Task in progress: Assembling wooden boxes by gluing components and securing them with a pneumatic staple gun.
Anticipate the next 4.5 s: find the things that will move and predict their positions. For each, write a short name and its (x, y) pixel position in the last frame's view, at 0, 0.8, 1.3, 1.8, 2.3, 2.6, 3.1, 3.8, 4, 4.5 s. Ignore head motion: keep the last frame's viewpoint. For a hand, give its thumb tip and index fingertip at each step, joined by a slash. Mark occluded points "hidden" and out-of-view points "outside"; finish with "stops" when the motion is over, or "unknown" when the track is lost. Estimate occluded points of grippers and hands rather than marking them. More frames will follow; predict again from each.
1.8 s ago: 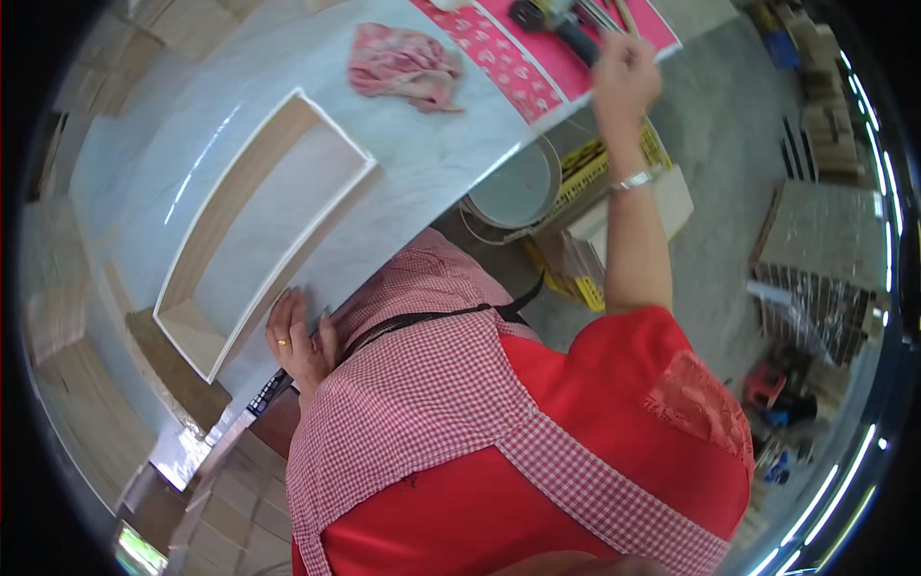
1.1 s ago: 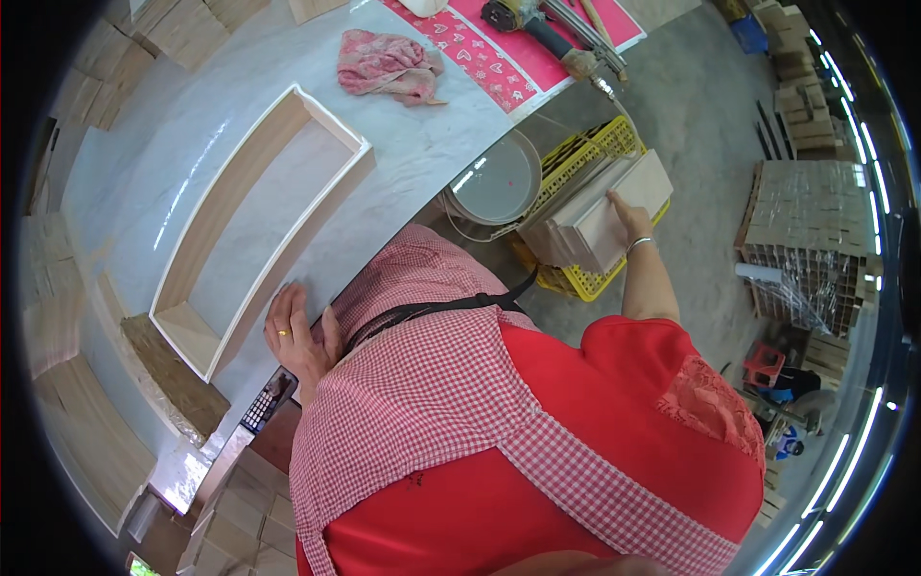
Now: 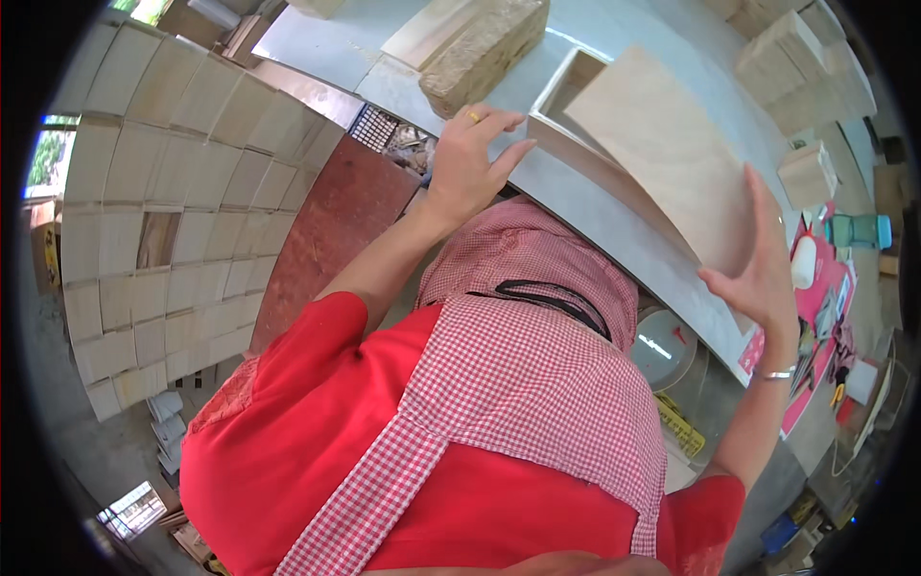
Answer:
thin plywood panel: (673, 158) (643, 140) (644, 146) (669, 160) (680, 164) (680, 164) (690, 173) (672, 149) stops
yellow pneumatic staple gun: (810, 350) (810, 350) (810, 350) (810, 350) (810, 350) (810, 350) (793, 349) (805, 346) (803, 338) (797, 332)
left hand: (523, 143)/(518, 119) (525, 117)/(516, 101) (519, 118)/(507, 105) (522, 117)/(513, 104) (538, 123)/(526, 108) (536, 124)/(524, 108) (684, 230)/(717, 152) (712, 236)/(734, 185) (714, 238)/(737, 189) (713, 243)/(739, 190)
right hand: (716, 267)/(749, 167) (693, 220)/(703, 123) (675, 216)/(689, 125) (743, 289)/(751, 281) (747, 286)/(751, 289) (744, 288)/(749, 289) (768, 368)/(789, 369) (788, 364)/(793, 360) (781, 354)/(791, 349) (779, 344)/(788, 339)

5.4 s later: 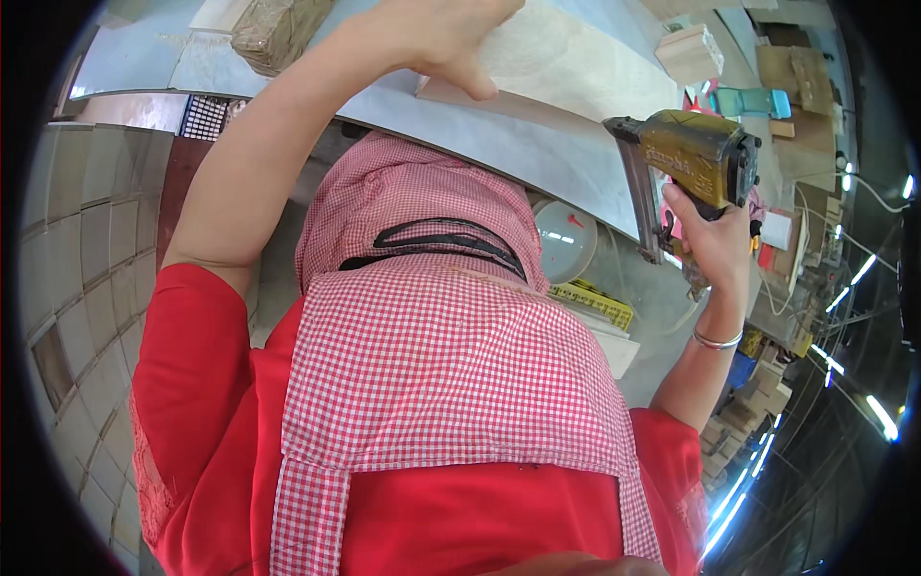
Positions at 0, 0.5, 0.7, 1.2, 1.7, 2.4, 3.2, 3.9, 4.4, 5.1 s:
rectangular wooden box frame: (544, 84) (545, 87) (553, 82) (598, 62) (605, 65) (555, 47) stops
thin plywood panel: (550, 60) (552, 65) (557, 62) (599, 49) (608, 54) (558, 35) stops
yellow pneumatic staple gun: (686, 168) (687, 173) (691, 173) (698, 164) (699, 160) (700, 181) (716, 215) (696, 219) (711, 214) (715, 213)
left hand: (491, 81)/(503, 9) (474, 82)/(481, 12) (469, 86)/(480, 22) (549, 105)/(554, 29) (562, 94)/(569, 26) (514, 85)/(508, 35) (618, 246)/(605, 209) (632, 269)/(619, 267) (625, 266)/(615, 260) (627, 258)/(615, 255)
right hand: (669, 182)/(677, 176) (669, 182)/(682, 173) (675, 188)/(685, 172) (667, 185)/(673, 161) (663, 182)/(669, 171) (679, 194)/(684, 191) (700, 218)/(698, 221) (702, 228)/(687, 242) (726, 176)/(728, 186) (748, 192)/(745, 201)

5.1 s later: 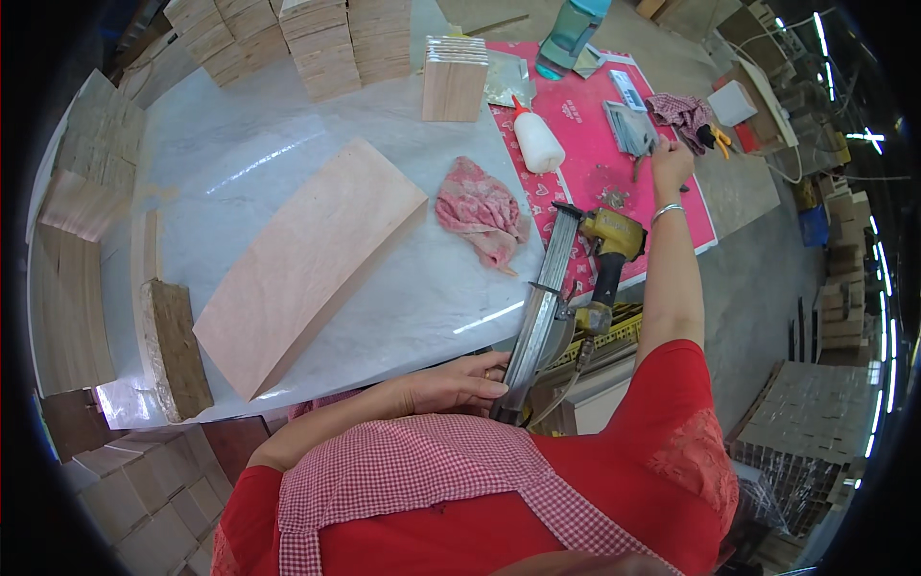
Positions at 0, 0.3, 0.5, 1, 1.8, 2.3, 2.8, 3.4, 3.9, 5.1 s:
yellow pneumatic staple gun: (590, 256) (587, 260) (594, 262) (586, 266) (592, 261) (589, 262) (590, 257) (610, 272) (529, 183) (489, 175)
strip of metal staples: (651, 144) (627, 175) (619, 230) (618, 243) (566, 230) (564, 232) hidden hidden hidden hidden
left hand: (507, 389)/(526, 362) (504, 392)/(522, 363) (497, 388)/(517, 358) (500, 384)/(518, 354) (507, 388)/(519, 355) (508, 389)/(521, 353) (507, 413)/(509, 358) (494, 374)/(494, 347) (271, 371)/(223, 338) (262, 369)/(223, 344)
right hand: (658, 137)/(663, 148) (640, 189)/(637, 198) (629, 259)/(629, 269) (611, 272)/(616, 255) (563, 260)/(571, 244) (549, 262)/(561, 245) (613, 250)/(636, 245) (603, 300)/(613, 288) (528, 219)/(554, 210) (481, 201)/(521, 192)

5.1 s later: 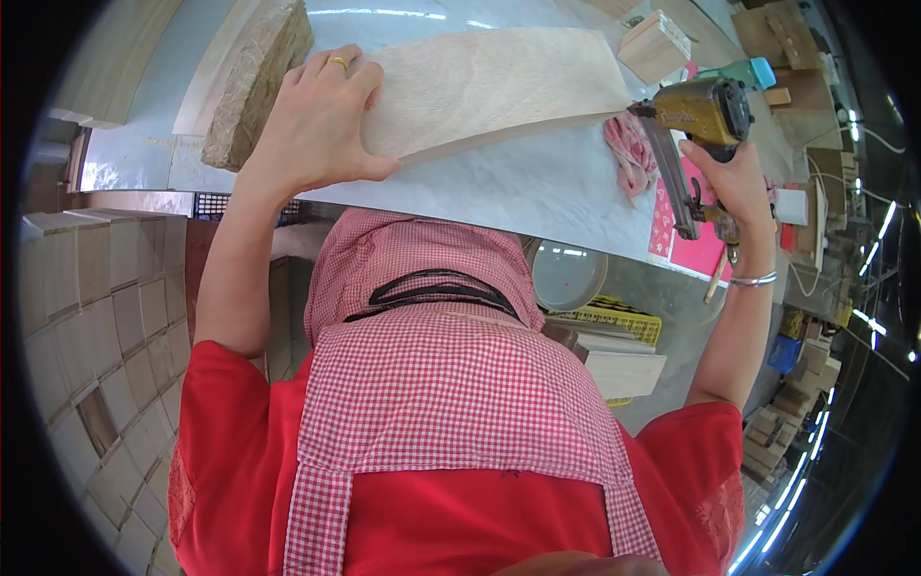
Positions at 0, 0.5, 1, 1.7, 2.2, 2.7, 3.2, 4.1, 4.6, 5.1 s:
rectangular wooden box frame: (482, 95) (485, 93) (485, 93) (486, 92) (488, 89) (481, 86) (465, 81) (525, 108) (532, 121) (509, 101)
thin plywood panel: (482, 89) (485, 89) (484, 87) (485, 88) (487, 86) (479, 83) (464, 77) (544, 102) (556, 117) (528, 96)
yellow pneumatic staple gun: (694, 127) (698, 120) (699, 124) (664, 136) (646, 137) (634, 145) (521, 150) (693, 195) (660, 277) (653, 224)
left hand: (373, 150)/(357, 95) (382, 150)/(364, 96) (377, 153)/(360, 97) (394, 147)/(375, 95) (403, 145)/(384, 89) (399, 157)/(372, 92) (395, 158)/(374, 92) (505, 198)/(507, 158) outside outside
right hand: (684, 138)/(701, 151) (685, 133)/(698, 143) (687, 141)/(703, 158) (648, 155)/(664, 159) (629, 158)/(645, 161) (609, 173)/(627, 153) (499, 198)/(523, 164) (666, 231)/(688, 205) (642, 301)/(665, 266) (635, 246)/(650, 223)

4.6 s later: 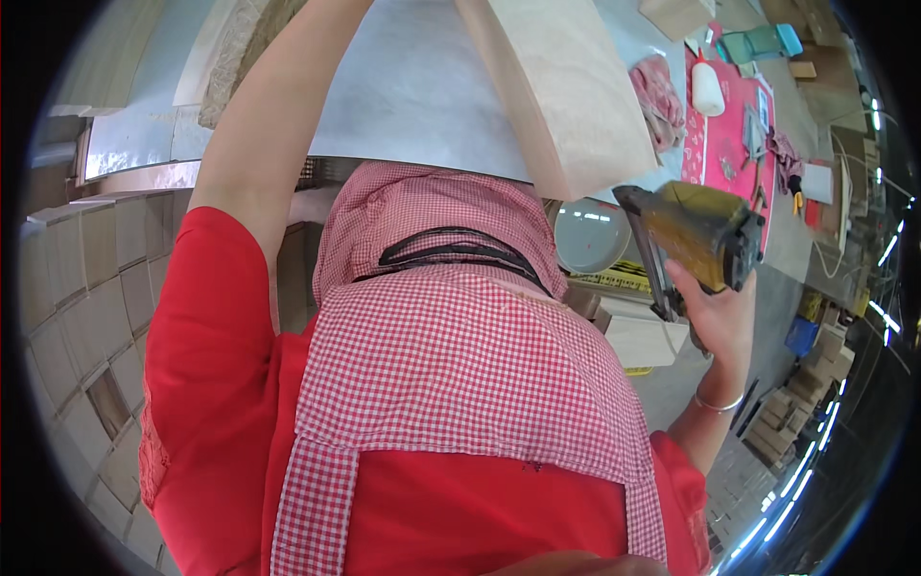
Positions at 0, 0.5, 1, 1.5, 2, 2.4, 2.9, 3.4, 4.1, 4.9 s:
rectangular wooden box frame: (554, 79) (530, 59) (537, 65) (541, 70) (519, 64) (529, 74) (539, 76) (546, 76) (589, 81) (597, 66)
thin plywood panel: (578, 75) (549, 53) (556, 60) (560, 63) (518, 52) (528, 65) (539, 70) (546, 70) (588, 81) (607, 61)
yellow pneumatic staple gun: (691, 242) (684, 184) (692, 169) (695, 166) (733, 160) (738, 179) (735, 183) (734, 182) (727, 177) (701, 165)
left hand: outside outside outside outside (392, 66)/(347, 64) (470, 96)/(459, 30) (470, 112)/(463, 41) (488, 111)/(477, 44) (560, 100)/(552, 37) (531, 134)/outside
right hand: (672, 266)/(696, 230) (665, 206)/(681, 182) (677, 193)/(689, 165) (683, 199)/(699, 162) (714, 183)/(727, 172) (721, 197)/(730, 198) (720, 203)/(727, 203) (715, 203)/(728, 193) (704, 198)/(712, 196) (676, 208)/(686, 186)

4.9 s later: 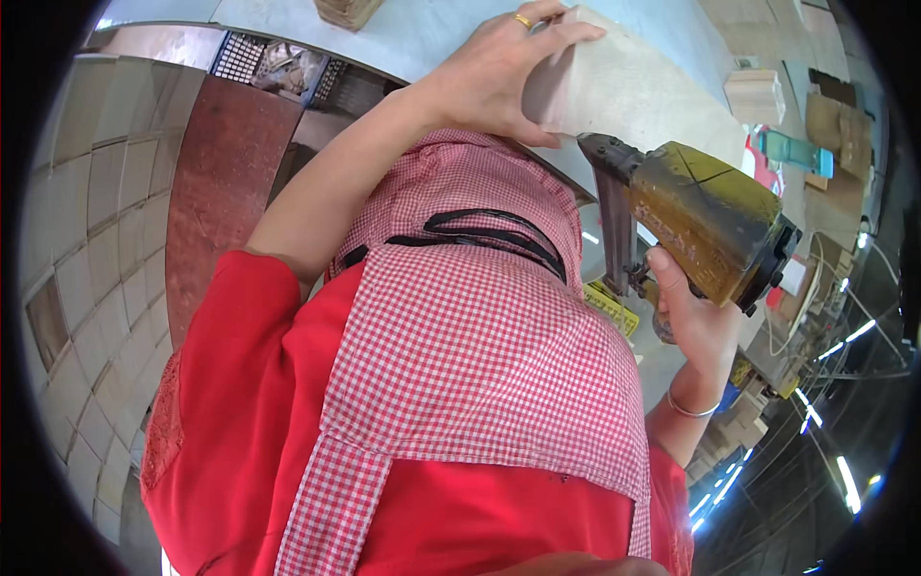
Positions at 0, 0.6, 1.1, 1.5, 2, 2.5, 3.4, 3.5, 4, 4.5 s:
rectangular wooden box frame: (633, 101) (641, 104) (624, 132) (620, 130) (628, 128) (619, 142) (489, 50) (482, 51) (486, 42) (93, 94)
thin plywood panel: (645, 101) (654, 103) (643, 121) (638, 122) (647, 120) (629, 143) (470, 66) (465, 65) (475, 57) (104, 102)
yellow pneumatic staple gun: (691, 223) (696, 219) (692, 220) (695, 217) (682, 224) (719, 240) (699, 259) (698, 269) (698, 269) hidden
left hand: (555, 138)/(601, 22) (569, 136)/(601, 44) (557, 179)/(610, 66) (553, 181)/(602, 65) (556, 181)/(605, 65) (547, 171)/(585, 58) (354, 121)/(372, 158) (322, 109)/(341, 129) (412, 74)/(401, 51) (126, 246)/(90, 223)
right hand: (657, 250)/(671, 234) (661, 245)/(682, 222) (665, 243)/(687, 221) (665, 242)/(680, 230) (645, 245)/(661, 242) (697, 247)/(706, 247) (691, 264)/(709, 266) (717, 262)/(724, 257) (727, 544)/(715, 527) outside

